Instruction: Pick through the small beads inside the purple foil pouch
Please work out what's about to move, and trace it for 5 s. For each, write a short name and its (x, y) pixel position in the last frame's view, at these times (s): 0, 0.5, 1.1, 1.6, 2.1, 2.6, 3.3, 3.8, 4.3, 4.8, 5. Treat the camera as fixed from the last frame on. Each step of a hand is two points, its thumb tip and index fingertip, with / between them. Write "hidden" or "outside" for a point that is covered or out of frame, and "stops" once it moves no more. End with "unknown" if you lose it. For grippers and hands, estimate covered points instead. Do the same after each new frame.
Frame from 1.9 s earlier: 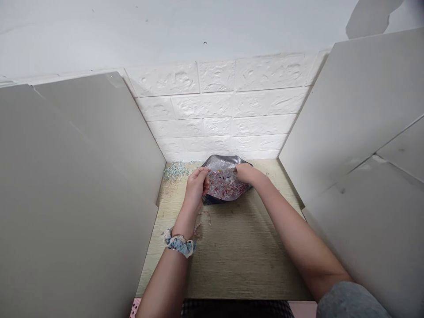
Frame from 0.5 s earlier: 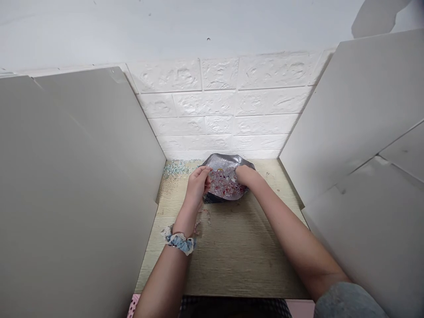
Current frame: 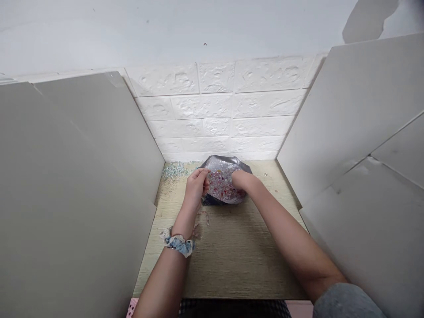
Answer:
right hand: (234, 184)/(232, 184) (229, 192)/(227, 189) (228, 190)/(224, 192) (234, 183)/(229, 186) (239, 177)/(230, 178) (230, 185)/(227, 185) (234, 176)/(227, 179) (230, 178)/(224, 181) unknown

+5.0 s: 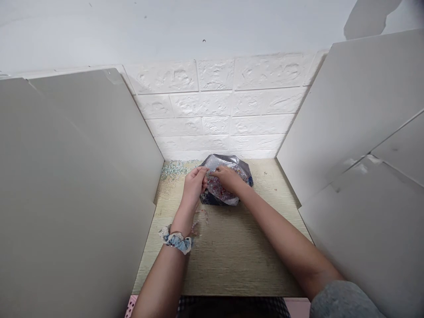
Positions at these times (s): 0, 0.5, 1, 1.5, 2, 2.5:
right hand: (220, 176)/(211, 177) (218, 179)/(210, 181) (222, 177)/(216, 180) (221, 178)/(218, 182) (228, 174)/(225, 176) (223, 175)/(219, 176)

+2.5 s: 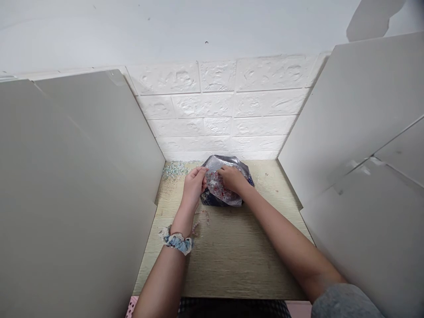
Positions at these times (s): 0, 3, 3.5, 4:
right hand: (224, 176)/(220, 177) (212, 164)/(211, 166) (210, 166)/(209, 168) (209, 168)/(209, 169)

